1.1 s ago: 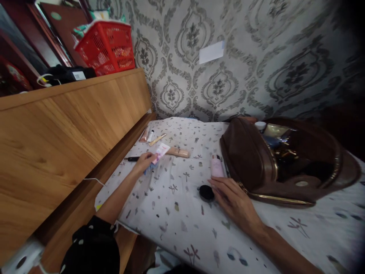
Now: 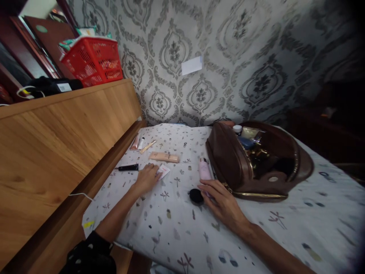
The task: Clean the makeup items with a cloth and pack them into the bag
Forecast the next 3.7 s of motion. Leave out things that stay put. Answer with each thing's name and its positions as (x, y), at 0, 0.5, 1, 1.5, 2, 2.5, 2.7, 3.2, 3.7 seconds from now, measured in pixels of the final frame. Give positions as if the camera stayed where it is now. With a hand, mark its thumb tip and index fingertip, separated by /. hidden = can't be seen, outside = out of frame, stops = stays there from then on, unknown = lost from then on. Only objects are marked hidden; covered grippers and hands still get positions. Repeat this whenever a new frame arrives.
blue cloth: hidden (159, 174) (183, 209) (182, 205) (204, 187) (185, 186) (178, 192) (210, 197) (189, 181)
white and pink tube with pink cap: (162, 172) (164, 180) (191, 195) (194, 195) (196, 195) (198, 194) (198, 193) (189, 189) (205, 191)
left hand: (160, 172)/(159, 171) (165, 177)/(164, 164) (193, 187)/(189, 182) (187, 184)/(184, 183) (202, 199)/(211, 193) (190, 198)/(191, 187) (189, 195)/(187, 190) (206, 210)/(212, 193) (194, 173)/(189, 179)
right hand: (204, 192)/(197, 189) (199, 216)/(192, 211) (192, 213)/(189, 196) (199, 206)/(194, 193) (204, 197)/(205, 201) (210, 191)/(203, 189) (208, 193)/(201, 185) (212, 192)/(211, 191) (215, 192)/(208, 185)

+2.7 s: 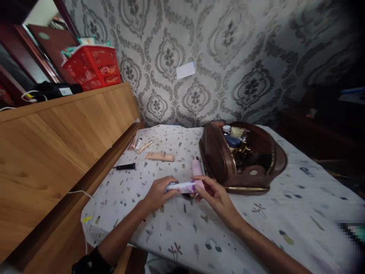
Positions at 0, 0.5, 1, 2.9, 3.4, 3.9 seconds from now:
blue cloth: (171, 186) (197, 190) (180, 176) (254, 206) (254, 197) (253, 199)
white and pink tube with pink cap: (188, 187) (179, 183) (192, 184) hidden (261, 168) (261, 168)
left hand: (180, 189)/(179, 185) (193, 201)/(199, 185) (184, 169)/(180, 174) (246, 215)/(260, 175) (249, 206)/(249, 167) (246, 204)/(249, 176)
right hand: (195, 186)/(191, 180) (199, 185)/(199, 185) (200, 184)/(197, 179) unknown

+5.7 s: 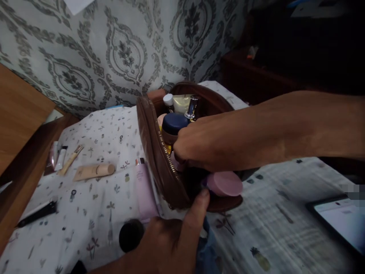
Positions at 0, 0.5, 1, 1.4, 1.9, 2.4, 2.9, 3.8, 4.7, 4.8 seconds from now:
blue cloth: (204, 245) (140, 239) (97, 193) (68, 171) (68, 164) (53, 178) (77, 213) (110, 254) (147, 205) (147, 206)
small round jar with black lid: (132, 235) (132, 235) (132, 235) (132, 235) (132, 235) (132, 235) (125, 233) outside hidden hidden
slim beige concealer tube with gold cap: (71, 160) (71, 160) (71, 160) (71, 160) (74, 155) (59, 162) (93, 183) hidden (111, 195) (111, 195)
small white tube with black cap: (61, 158) (61, 158) (61, 158) (61, 158) (69, 165) (79, 174) (94, 187) hidden (101, 191) (101, 191)
left hand: (204, 257)/(198, 191) (143, 241)/(152, 214) (92, 196)/(95, 184) (62, 173)/(60, 162) (66, 168)/(65, 164) (60, 180)/(59, 179) (88, 212)/(91, 203) (113, 244)/(131, 214) (149, 216)/(175, 194) (149, 215)/(176, 195)

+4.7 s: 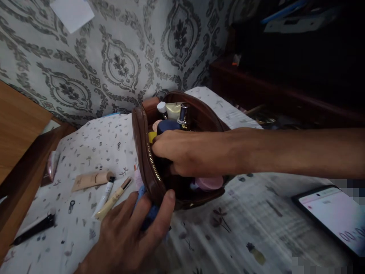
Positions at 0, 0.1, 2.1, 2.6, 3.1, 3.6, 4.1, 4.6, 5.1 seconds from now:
blue cloth: (147, 207) (147, 207) (152, 212) (150, 212) (150, 213) (130, 222) (95, 212) (114, 200) (129, 183)
left hand: (149, 217)/(172, 195) (150, 216)/(173, 195) (147, 211)/(173, 189) (146, 211)/(174, 190) (146, 214)/(174, 189) (125, 218)/(138, 196) (104, 205)/(105, 189) (119, 207)/(140, 189) (132, 195)/(155, 171)

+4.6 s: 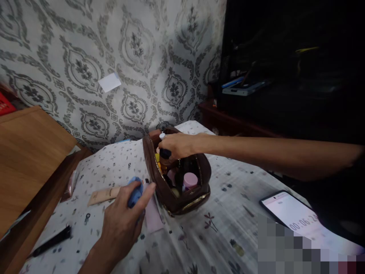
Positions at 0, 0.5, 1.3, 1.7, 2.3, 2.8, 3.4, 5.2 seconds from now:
blue cloth: (135, 193) (144, 182) (144, 182) (146, 182) (147, 182) (147, 184) (148, 188) (152, 197)
jar with navy blue lid: (166, 154) (166, 154) (169, 176) (173, 180) stops
left hand: (137, 200)/(151, 184) (145, 192)/(159, 175) (145, 191)/(161, 173) (147, 192)/(162, 173) (148, 192)/(163, 174) (147, 191)/(162, 173) (148, 193)/(158, 173) (159, 194)/(158, 194)
right hand: (170, 161)/(166, 155) (170, 157)/(168, 154) (173, 188)/(169, 176) (180, 191)/(178, 180) (178, 194)/(171, 179) (173, 178)/(175, 176) (194, 179)/(181, 176) (193, 181)/(183, 174)

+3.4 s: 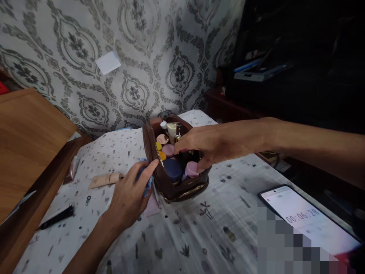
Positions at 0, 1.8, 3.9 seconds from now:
blue cloth: (145, 176) (149, 185) (154, 190)
left hand: (146, 181)/(156, 161) (156, 182)/(156, 182) (160, 189)/(159, 184)
right hand: (193, 169)/(180, 166) (192, 171)/(182, 163) (204, 182)/(186, 143)

